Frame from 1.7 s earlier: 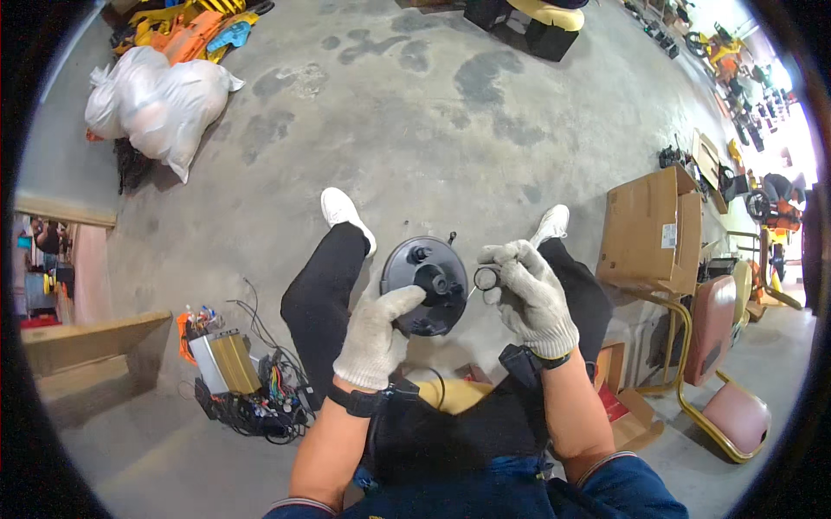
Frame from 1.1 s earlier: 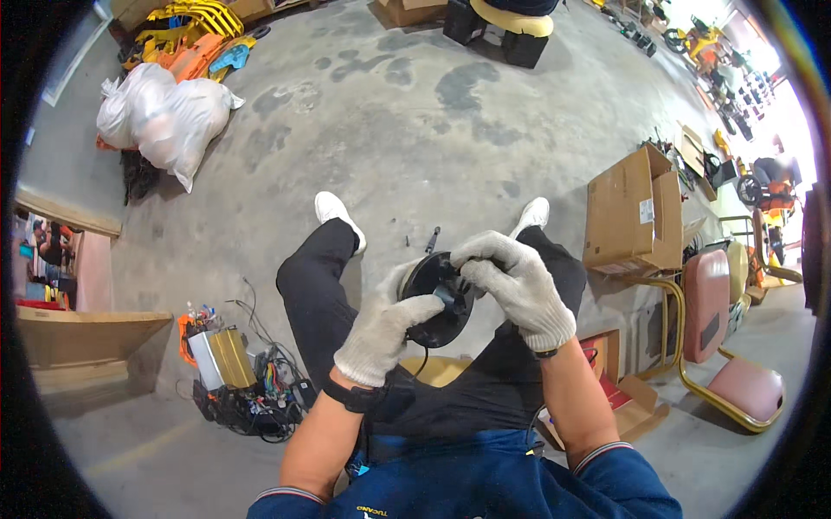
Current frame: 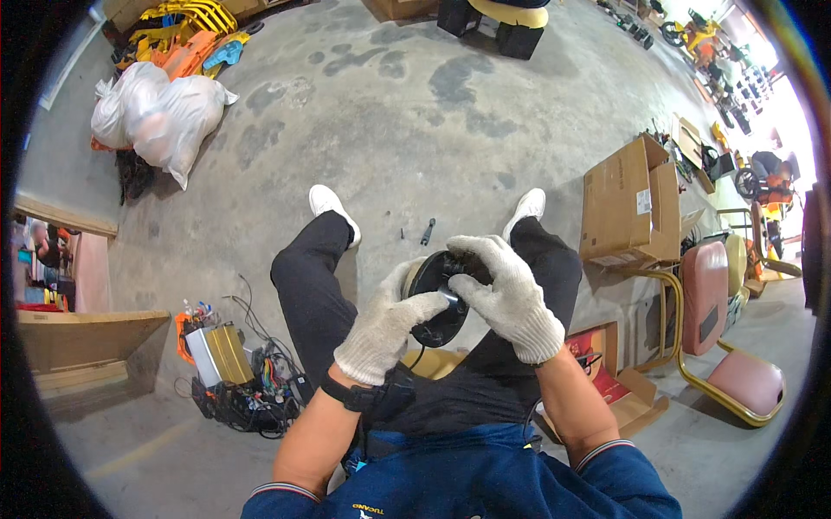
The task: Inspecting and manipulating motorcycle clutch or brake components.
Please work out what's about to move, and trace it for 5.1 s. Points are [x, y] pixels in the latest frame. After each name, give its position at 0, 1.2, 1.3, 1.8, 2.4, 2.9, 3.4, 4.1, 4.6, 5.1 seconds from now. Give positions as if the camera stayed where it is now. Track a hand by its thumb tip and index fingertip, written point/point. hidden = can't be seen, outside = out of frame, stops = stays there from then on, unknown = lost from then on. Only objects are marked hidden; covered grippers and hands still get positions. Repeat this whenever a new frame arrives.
round black drum brake plate: [438, 298] [439, 296] [440, 296] [441, 299] [443, 292] [435, 295] [403, 279] [342, 182] [340, 190] [62, 216]
black forked brake lever arm: [428, 231] [428, 231] [428, 231] [428, 231] [428, 231] [428, 231] [428, 231] [428, 231] [437, 231] [493, 188]
left hand: [443, 297]/[441, 266] [455, 307]/[443, 269] [455, 307]/[445, 266] [438, 299]/[443, 263] [431, 286]/[444, 257] [420, 272]/[437, 261] [386, 263]/[397, 258] [308, 171]/[318, 172] [307, 177]/[312, 180] [43, 234]/[44, 224]
right hand: [459, 281]/[455, 243] [459, 284]/[467, 252] [459, 285]/[468, 252] [462, 285]/[466, 251] [460, 270]/[456, 249] [442, 270]/[439, 254] [471, 218]/[458, 218] [434, 243]/[441, 252] [430, 242]/[440, 249] [480, 198]/[480, 202]

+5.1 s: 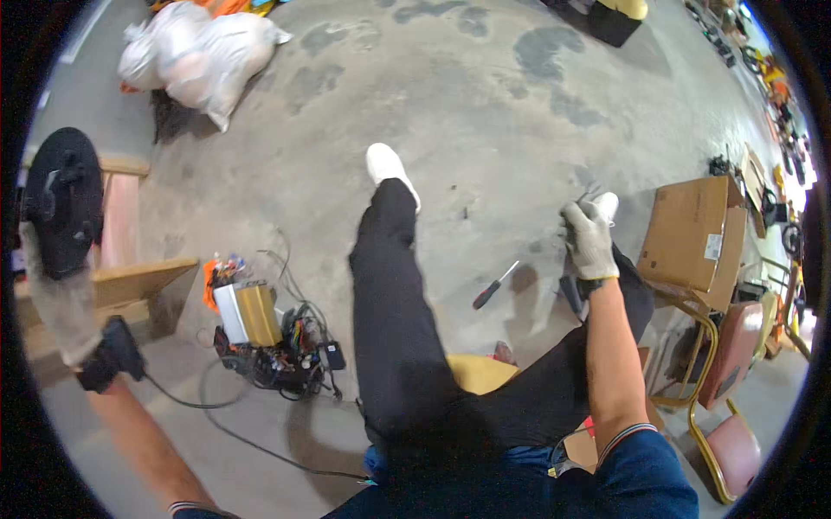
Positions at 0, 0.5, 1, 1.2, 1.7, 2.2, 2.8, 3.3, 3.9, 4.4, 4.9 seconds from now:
round black drum brake plate: [64, 202] [395, 302] [495, 322] [502, 329] [504, 333] [492, 328] [494, 334] stops
black forked brake lever arm: [584, 200] [676, 321] [571, 317] [536, 301] [527, 298] [517, 301] [516, 301] [516, 304] [542, 302] [532, 304] [505, 310]
left hand: [42, 234]/[44, 216] [351, 290]/[385, 263] [489, 297]/[505, 290] [500, 317]/[517, 296] [473, 283]/[515, 297] [470, 280]/[502, 293] [480, 292]/[510, 298] [479, 286]/[503, 293] [485, 295]/[518, 304] [481, 297]/[507, 300] [478, 295]/[504, 296]
right hand: [568, 207]/[564, 209] [661, 321]/[661, 314] [552, 331]/[564, 305] [535, 326]/[548, 296] [528, 324]/[541, 296] [519, 328]/[531, 302] [518, 332]/[531, 304] [515, 333]/[528, 306] [526, 336]/[535, 311] [521, 338]/[531, 315] [509, 337]/[523, 312]

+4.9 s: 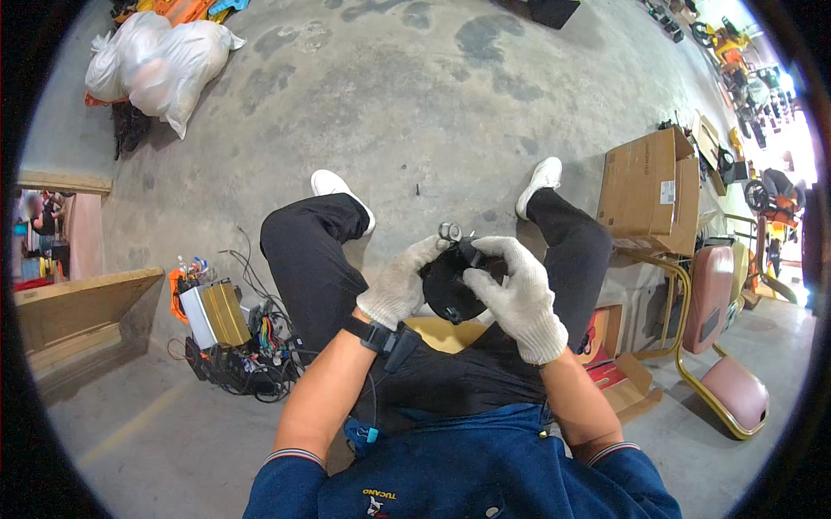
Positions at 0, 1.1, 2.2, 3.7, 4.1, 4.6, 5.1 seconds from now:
black forked brake lever arm: [461, 244] [463, 235] [470, 233] [461, 248] [453, 245] [455, 251] [449, 258]
left hand: [434, 241]/[460, 241] [439, 255]/[466, 244] [449, 266]/[470, 244] [457, 283]/[475, 255] [449, 279]/[473, 257] [450, 285]/[474, 261] [463, 275]/[476, 253]

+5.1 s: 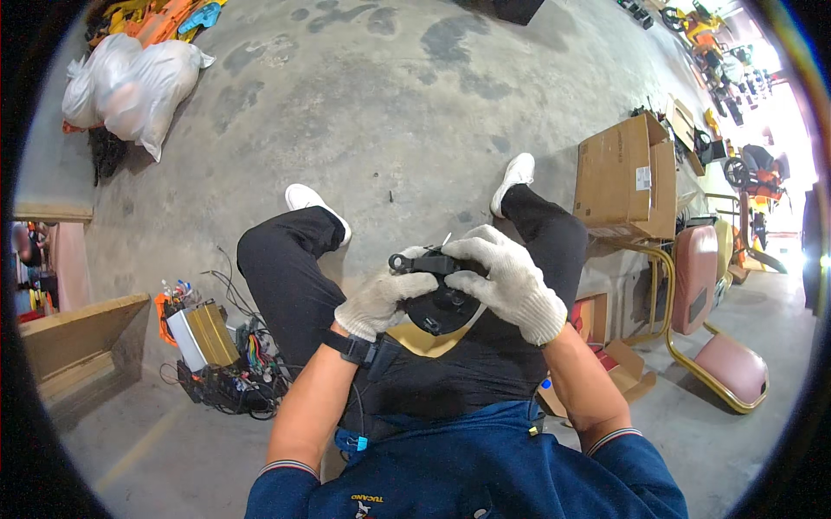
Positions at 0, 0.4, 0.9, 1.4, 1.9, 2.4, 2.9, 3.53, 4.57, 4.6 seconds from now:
round black drum brake plate: [440, 295] [439, 296] [448, 301] [449, 311] [457, 313] [457, 324] [447, 317] [447, 314] [439, 317] [440, 317]
black forked brake lever arm: [422, 265] [421, 266] [427, 280] [432, 274] [440, 267] [438, 274] [430, 264] [433, 264] [414, 280] [413, 280]
left hand: [436, 280]/[449, 257] [442, 277]/[443, 256] [455, 297]/[448, 260] [459, 289]/[448, 256] [450, 292]/[458, 257] [447, 285]/[447, 269] [432, 282]/[425, 274] [439, 283]/[425, 280] [424, 297]/[435, 263] [427, 303]/[443, 272]
right hand: [454, 282]/[452, 252] [456, 282]/[451, 255] [468, 274]/[459, 251] [471, 276]/[450, 257] [476, 268]/[455, 257] [478, 271]/[448, 266] [471, 266]/[449, 264] [469, 274]/[454, 262] [439, 309]/[440, 257] [439, 312]/[439, 258]

